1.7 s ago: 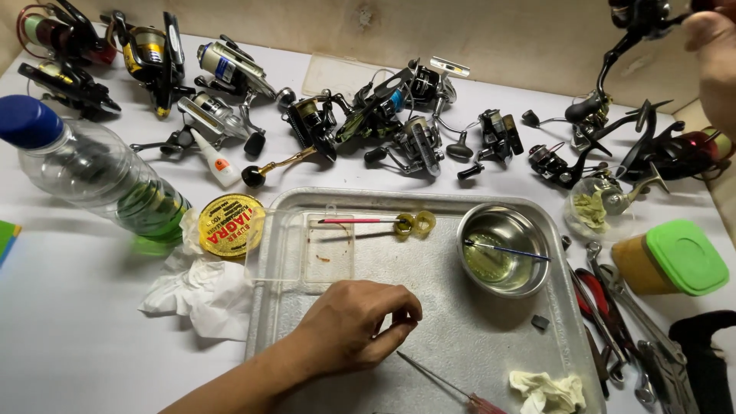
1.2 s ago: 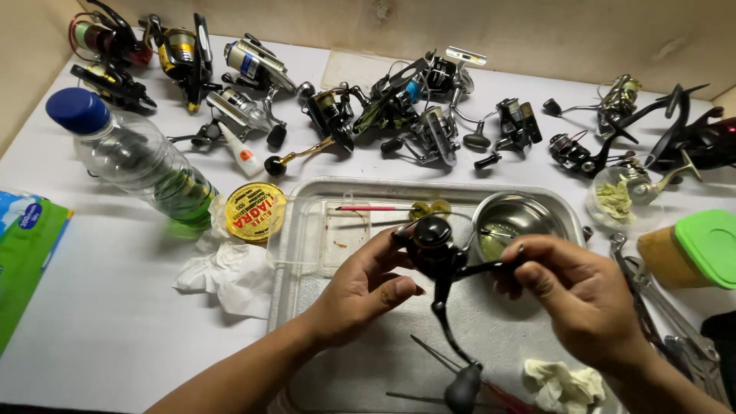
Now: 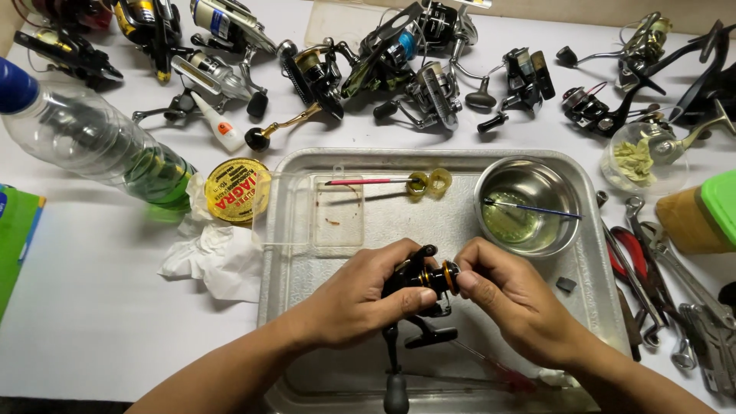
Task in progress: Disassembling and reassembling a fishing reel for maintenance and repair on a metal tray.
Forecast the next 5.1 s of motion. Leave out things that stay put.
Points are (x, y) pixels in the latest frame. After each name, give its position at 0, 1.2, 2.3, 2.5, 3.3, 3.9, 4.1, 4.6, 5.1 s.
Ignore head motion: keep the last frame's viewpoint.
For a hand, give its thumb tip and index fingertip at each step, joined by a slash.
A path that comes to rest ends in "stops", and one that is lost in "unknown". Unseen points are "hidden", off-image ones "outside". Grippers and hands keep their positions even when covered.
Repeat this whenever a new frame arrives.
black and gold reel spool: (439, 278) (442, 295) (442, 295) (441, 290) (444, 298) (440, 289) (442, 293) (443, 291) (440, 286)
black round drag knob: (458, 277) (460, 295) (460, 294) (457, 289) (461, 297) (456, 287) (459, 291) (459, 288) (456, 285)
left hand: (432, 292)/(430, 278) (430, 301)/(431, 298) (432, 301)/(427, 295) (430, 296)/(432, 288) (433, 304)/(428, 297) (432, 296)/(429, 286) stops
right hand: (461, 273)/(465, 289) (456, 287)/(462, 300) (469, 288)/(462, 300) (460, 283)/(453, 278) (466, 283)/(463, 298) (458, 277)/(457, 293) (457, 288)/(458, 292) (466, 288)/(466, 303) (457, 290)/(454, 280)

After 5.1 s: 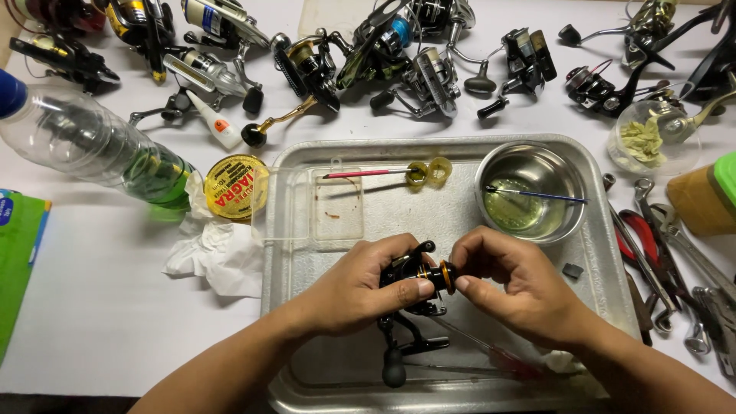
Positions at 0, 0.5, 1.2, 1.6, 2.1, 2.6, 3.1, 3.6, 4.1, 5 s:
right hand: (457, 281)/(454, 271) (466, 266)/(459, 262) (469, 268)/(460, 276) (455, 280)/(452, 268) (457, 272)/(453, 266) (473, 270)/(466, 288) (456, 273)/(452, 263) (466, 284)/(460, 277) (455, 274)/(454, 263) (456, 273)/(450, 260)

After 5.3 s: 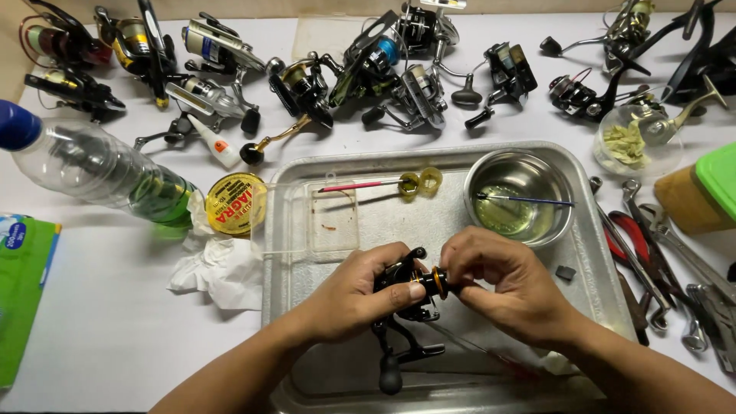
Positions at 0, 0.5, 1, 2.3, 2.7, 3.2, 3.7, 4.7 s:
right hand: (457, 288)/(455, 290) (447, 283)/(446, 270) (451, 268)/(449, 265) (447, 289)/(445, 279) (456, 270)/(452, 269) (452, 290)/(449, 286) (446, 279)/(443, 276) (445, 282)/(443, 277)

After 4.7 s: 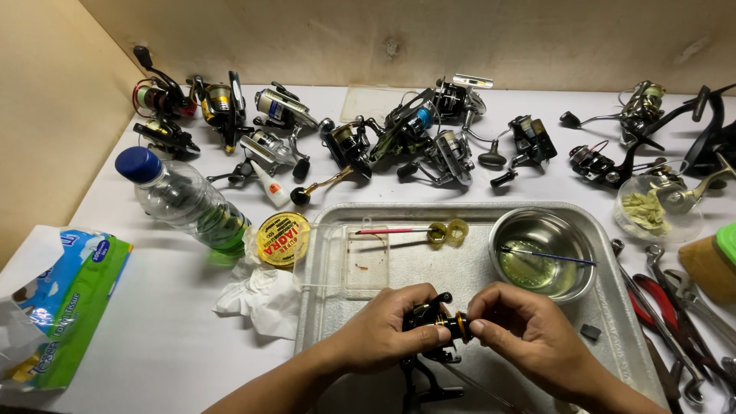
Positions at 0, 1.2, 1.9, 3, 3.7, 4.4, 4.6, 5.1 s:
right hand: (471, 325)/(468, 321) (479, 327)/(494, 339) (475, 333)/(489, 334) (471, 329)/(476, 310) (471, 332)/(472, 318) (473, 326)/(481, 320) (459, 345)/(456, 312) (464, 337)/(464, 317)

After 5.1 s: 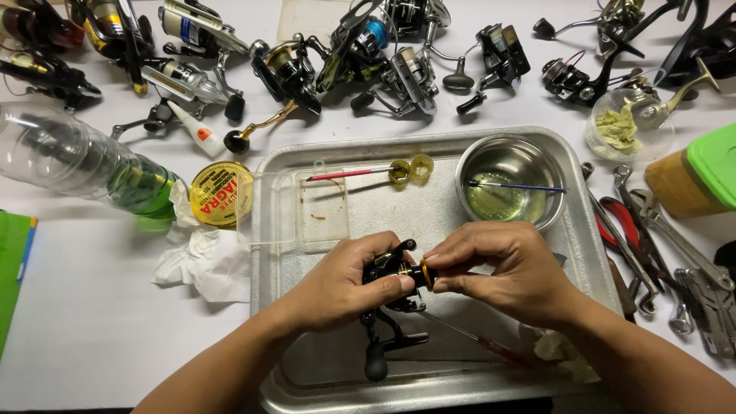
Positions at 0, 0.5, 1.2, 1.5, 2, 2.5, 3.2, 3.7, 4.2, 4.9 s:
black spinning reel body: (385, 278) (386, 284) (387, 285) (383, 276) (384, 280) (381, 279) (368, 273) (367, 267) (381, 264) (370, 258)
black and gold reel spool: (419, 276) (421, 282) (423, 284) (417, 274) (418, 281) (416, 281) (401, 272) (399, 262) (412, 259) (454, 216)
black round drag knob: (436, 275) (439, 281) (440, 283) (432, 273) (434, 278) (437, 278) (429, 211) (416, 200) stops
left hand: (413, 281)/(405, 272) (414, 286)/(407, 281) (414, 286)/(405, 283) (410, 277)/(402, 274) (410, 281)/(402, 278) (408, 279)/(404, 280) (396, 270)/(397, 266) (393, 262)/(398, 256) (404, 268)/(397, 249) (385, 247)/(374, 242)
right hand: (430, 284)/(430, 263) (431, 282)/(445, 298) (433, 278)/(450, 297) (447, 261)/(449, 272) (425, 277)/(433, 284) (433, 289)/(449, 286) (437, 203)/(439, 200) (434, 197)/(433, 190) (414, 275)/(405, 238) (461, 233)/(468, 196)

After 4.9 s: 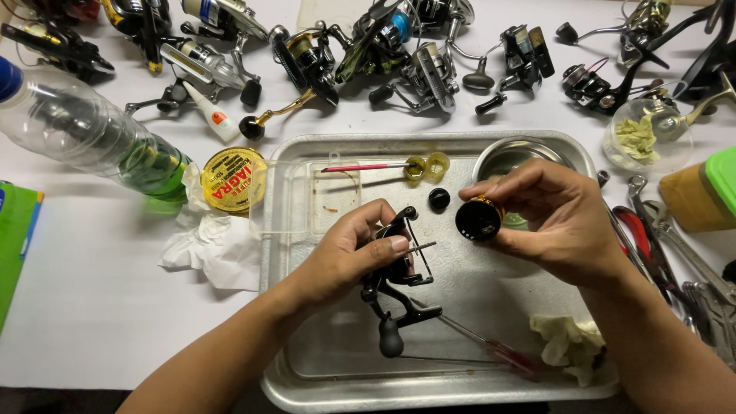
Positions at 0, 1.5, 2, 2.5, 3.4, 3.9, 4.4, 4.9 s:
black spinning reel body: (389, 255) (387, 261) (387, 266) (389, 249) (395, 226) (394, 221) (388, 219) (417, 209)
black and gold reel spool: (480, 219) (464, 201) (432, 222) (426, 222) (426, 222) (426, 222) (426, 222) hidden
left hand: (405, 245)/(393, 240) (408, 252)/(394, 246) (406, 246)/(393, 250) (392, 220)/(401, 235) (380, 212)/(389, 200) (398, 234)/(394, 198) (405, 247)/(389, 205) (399, 235)/(394, 200)
right hand: (484, 236)/(494, 199) (462, 215)/(468, 197) (433, 235)/(422, 213) (456, 207)/(449, 197) (432, 300)/(418, 293) (457, 258)/(453, 241) (446, 264)/(444, 252) (440, 283)/(451, 262)

